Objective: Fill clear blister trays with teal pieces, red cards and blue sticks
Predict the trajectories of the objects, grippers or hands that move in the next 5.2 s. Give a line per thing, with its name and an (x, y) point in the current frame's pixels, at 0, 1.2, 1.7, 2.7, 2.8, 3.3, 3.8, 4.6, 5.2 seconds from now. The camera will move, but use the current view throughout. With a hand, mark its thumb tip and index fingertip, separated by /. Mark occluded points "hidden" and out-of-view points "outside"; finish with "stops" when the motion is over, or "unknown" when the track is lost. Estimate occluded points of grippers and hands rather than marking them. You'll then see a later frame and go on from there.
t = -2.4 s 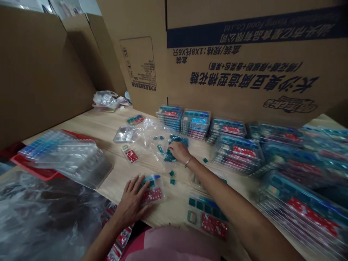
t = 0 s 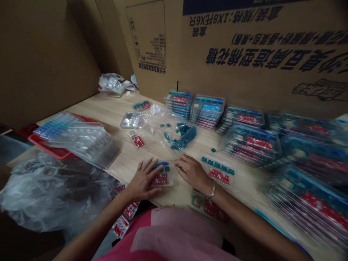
filled clear blister tray: (159, 175) (156, 173) (155, 177) (155, 177) (155, 177) (155, 177) (183, 177) (216, 198) hidden
filled clear blister tray: (217, 172) (217, 172) (217, 172) (217, 172) (217, 172) (217, 172) (217, 172) (225, 167) (218, 195)
blister tray with blue stick and red card: hidden hidden hidden (279, 241) (279, 241) (279, 241) (279, 241) (279, 241) (282, 233)
small teal square piece: hidden (179, 159) (183, 161) (188, 172) (189, 173) hidden hidden hidden hidden
left hand: (159, 187)/(161, 166) (169, 169)/(169, 158) (190, 166)/(186, 169) (188, 169)/(189, 170) (187, 171)/(187, 172) (150, 165)/(149, 162) (167, 172)/(164, 159) (214, 165)/(209, 151) (205, 205)/(213, 193)
right hand: (178, 166)/(175, 167) (181, 158)/(177, 158) (191, 164)/(186, 166) (190, 172)/(188, 165) (191, 172)/(189, 168) (182, 147)/(178, 141) (195, 183)/(190, 169) (241, 175)/(247, 162) (272, 234)/(276, 215)

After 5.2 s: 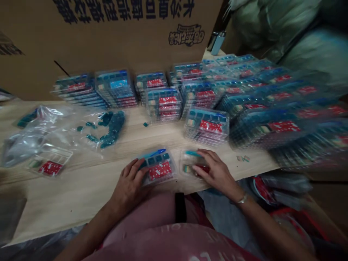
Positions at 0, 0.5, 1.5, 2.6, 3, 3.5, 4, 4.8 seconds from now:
filled clear blister tray: (157, 167) (159, 140) (148, 142) stops
blister tray with blue stick and red card: (196, 164) (189, 172) (160, 174) stops
clear blister tray without card: hidden hidden hidden hidden (13, 147) (20, 147) stops
left hand: (150, 184)/(150, 169) (152, 151)/(152, 139) (98, 148)/(97, 144) unknown
right hand: (193, 168)/(192, 153) (191, 185)/(190, 170) (151, 144)/(144, 146) (119, 126)/(114, 131) (113, 139)/(108, 143) (110, 148)/(108, 152) (115, 149)/(114, 152) (97, 143)/(96, 143)

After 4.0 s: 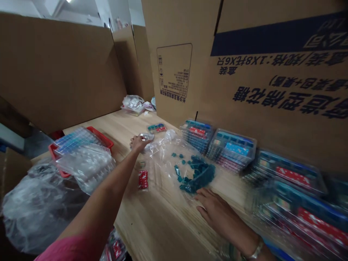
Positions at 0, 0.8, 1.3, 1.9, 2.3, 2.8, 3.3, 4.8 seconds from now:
clear blister tray without card: (144, 139) (144, 139) (143, 139) (177, 171) (170, 205) (168, 233) stops
left hand: (151, 140)/(145, 140) (149, 141)/(144, 138) (148, 136)/(147, 136) (193, 182)/(193, 185) (165, 207)/(163, 194) (193, 188)/(193, 180) (185, 174)/(187, 175) (190, 201)/(191, 201)
right hand: (200, 206)/(195, 206) (188, 182)/(184, 179) (199, 188)/(195, 185) (188, 195)/(189, 167) (196, 213)/(183, 201) (208, 179)/(207, 181) (198, 176)/(195, 179) (209, 205)/(203, 201)

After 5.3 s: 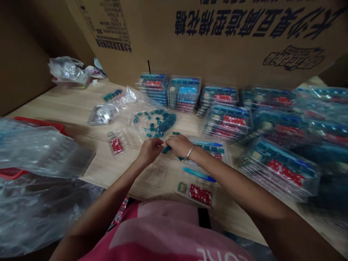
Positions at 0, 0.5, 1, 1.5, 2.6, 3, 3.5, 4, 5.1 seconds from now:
small teal square piece: (165, 149) (169, 150) (165, 166) (161, 194) (161, 170) stops
small teal square piece: hidden hidden hidden hidden (164, 152) (159, 164) (155, 158) (155, 169) (157, 187)
left hand: (162, 148)/(164, 146) (170, 153)/(167, 153) (162, 170)/(165, 169) (157, 194)/(160, 196) (155, 171)/(156, 168) (160, 169)/(156, 167) (150, 164)/(151, 161) (157, 173)/(154, 167) (158, 189)/(155, 184)
right hand: (172, 146)/(169, 147) (173, 152)/(166, 150) (169, 169)/(160, 166) (162, 198)/(164, 193) (165, 154)/(162, 155) (158, 169)/(163, 166) (154, 159)/(155, 158) (157, 172)/(158, 168) (156, 184)/(159, 185)

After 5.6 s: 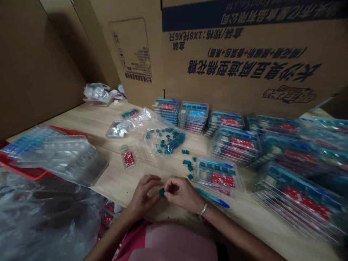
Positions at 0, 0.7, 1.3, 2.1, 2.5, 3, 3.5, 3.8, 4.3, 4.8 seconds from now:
small teal square piece: (162, 192) (164, 186) (166, 181) stops
small teal square piece: hidden hidden (185, 155) (176, 177) (167, 198) (163, 187) (160, 179) stops
small teal square piece: hidden hidden hidden hidden hidden hidden hidden (176, 172) (164, 191) (157, 206)
left hand: (162, 193)/(164, 190) (158, 185)/(162, 181) (163, 186)/(166, 177) (178, 180)/(172, 177) (167, 201)/(168, 203) (153, 188)/(156, 185) (154, 187)/(156, 183) (158, 186)/(158, 184) (163, 191)/(161, 186) (158, 201)/(155, 199)
right hand: (166, 196)/(165, 195) (164, 182)/(162, 184) (187, 158)/(182, 158) (178, 180)/(176, 173) (172, 204)/(169, 200) (158, 181)/(158, 181) (192, 163)/(190, 167) (179, 173)/(176, 171) (167, 190)/(165, 188) (160, 203)/(159, 201)

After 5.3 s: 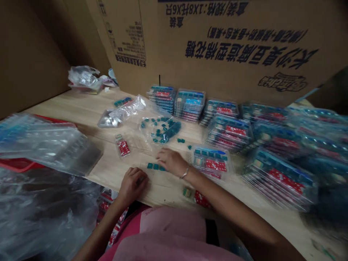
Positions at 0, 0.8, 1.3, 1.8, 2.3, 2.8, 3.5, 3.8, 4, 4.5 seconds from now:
small teal square piece: hidden hidden hidden hidden hidden (159, 128) (157, 142) (146, 161) (145, 163) (142, 168)
left hand: (147, 177)/(147, 178) (147, 178)/(148, 177) (147, 178)/(147, 178) (153, 171)/(154, 172) (167, 158)/(173, 158) (150, 144)/(154, 143) (158, 145)/(156, 145) (136, 171)/(138, 169) (136, 174)/(139, 175) (130, 160)/(133, 162)
right hand: (160, 161)/(158, 161) (180, 151)/(177, 150) (184, 142)/(179, 140) (181, 147)/(177, 145) (171, 133)/(168, 135) (160, 131)/(156, 129) (159, 145)/(157, 141) (147, 163)/(144, 163) (140, 169)/(139, 171) (165, 184)/(164, 188)

